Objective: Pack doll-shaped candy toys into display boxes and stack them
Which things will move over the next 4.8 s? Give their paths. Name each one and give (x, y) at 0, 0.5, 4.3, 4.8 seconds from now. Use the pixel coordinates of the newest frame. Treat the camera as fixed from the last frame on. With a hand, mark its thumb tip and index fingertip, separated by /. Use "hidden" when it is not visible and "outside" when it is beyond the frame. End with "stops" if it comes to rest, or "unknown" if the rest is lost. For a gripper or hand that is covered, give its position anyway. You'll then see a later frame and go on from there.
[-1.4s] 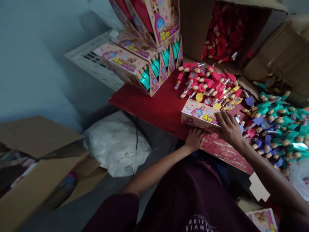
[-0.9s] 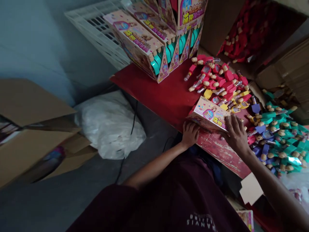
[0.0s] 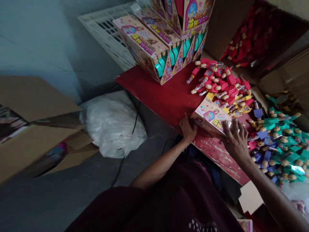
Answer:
left hand: (194, 125)/(188, 114) (192, 123)/(191, 112) outside outside
right hand: (221, 136)/(225, 122) (209, 126)/(208, 111) unknown

